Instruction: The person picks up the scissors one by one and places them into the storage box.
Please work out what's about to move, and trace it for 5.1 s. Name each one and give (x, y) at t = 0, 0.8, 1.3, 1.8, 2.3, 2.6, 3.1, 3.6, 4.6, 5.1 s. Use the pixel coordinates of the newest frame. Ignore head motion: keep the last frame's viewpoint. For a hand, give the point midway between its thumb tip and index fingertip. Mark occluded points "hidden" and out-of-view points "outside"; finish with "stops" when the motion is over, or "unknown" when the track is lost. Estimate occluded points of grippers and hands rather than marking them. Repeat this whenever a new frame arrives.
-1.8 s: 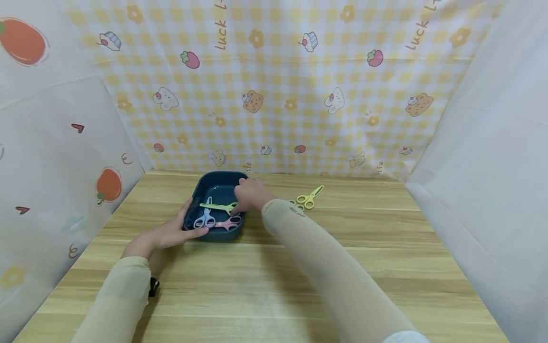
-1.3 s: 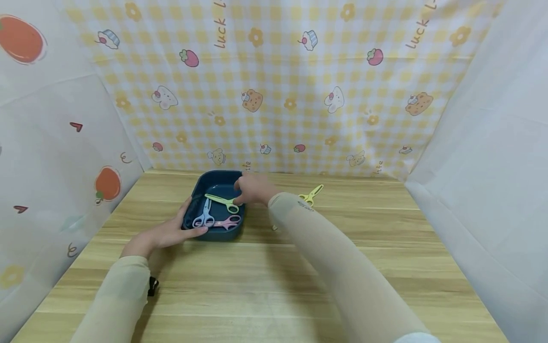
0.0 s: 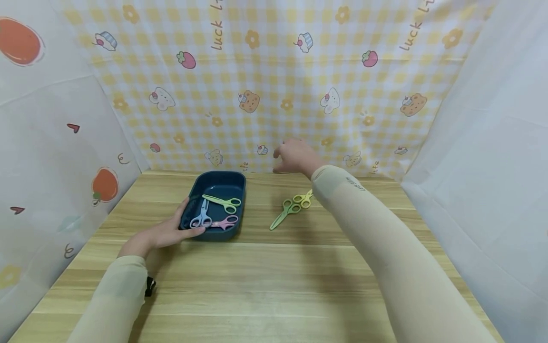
right hand: (270, 165) (289, 180) (293, 193) (298, 200) (300, 204) (306, 206) (316, 208) (317, 200) (315, 209) (314, 209)

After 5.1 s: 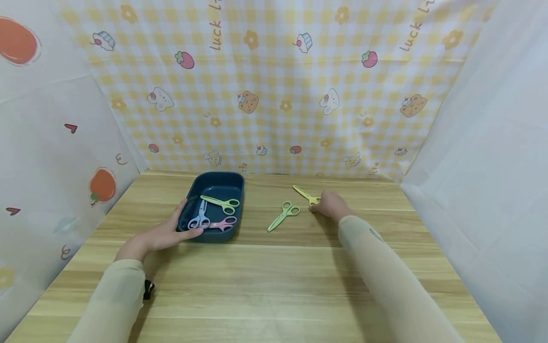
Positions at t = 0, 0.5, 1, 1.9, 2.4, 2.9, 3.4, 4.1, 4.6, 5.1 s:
yellow scissors: (308, 196) (307, 196) (307, 196) (300, 175) (283, 160) (265, 158) (240, 170) (220, 185) (218, 196) (213, 201)
right hand: (313, 210) (313, 208) (313, 209) (307, 184) (287, 167) (266, 167) (240, 177) (216, 193) (215, 203) (211, 213)

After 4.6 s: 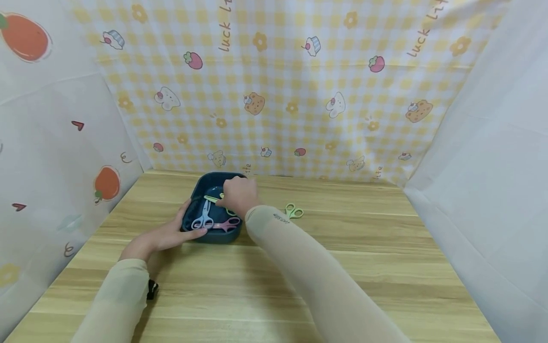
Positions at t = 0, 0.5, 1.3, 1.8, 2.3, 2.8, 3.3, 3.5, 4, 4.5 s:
right hand: (219, 204) (215, 214) (216, 207) (229, 190) (252, 168) (272, 163) (278, 165) (280, 169) (285, 187) (290, 202)

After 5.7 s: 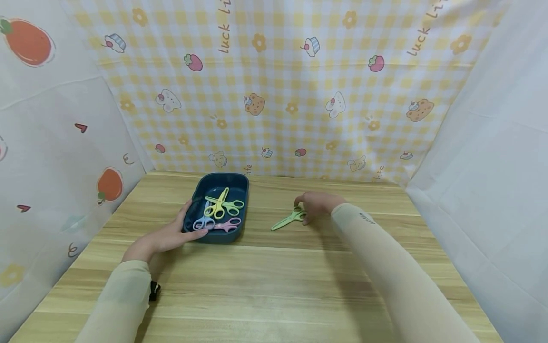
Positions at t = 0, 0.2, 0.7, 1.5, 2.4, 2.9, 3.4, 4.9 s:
light green scissors: (289, 218) (291, 218) (293, 218) (294, 213) (298, 208) (297, 196) (295, 184) (247, 178)
right hand: (295, 217) (298, 217) (300, 217) (304, 214) (306, 207) (305, 194) (302, 183) (254, 181)

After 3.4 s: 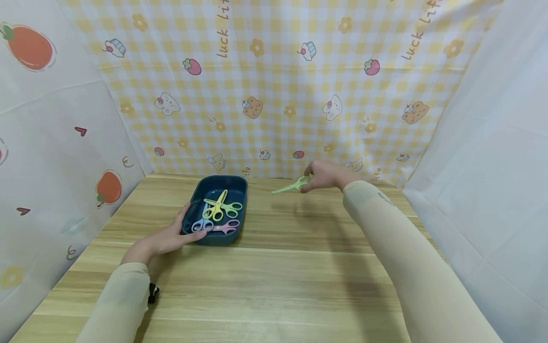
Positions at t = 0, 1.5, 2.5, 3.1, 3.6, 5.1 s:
light green scissors: (293, 186) (245, 180) (229, 192) (223, 192) (227, 196) (227, 196)
right hand: (300, 185) (252, 183) (231, 196) (228, 198) (234, 191) unknown

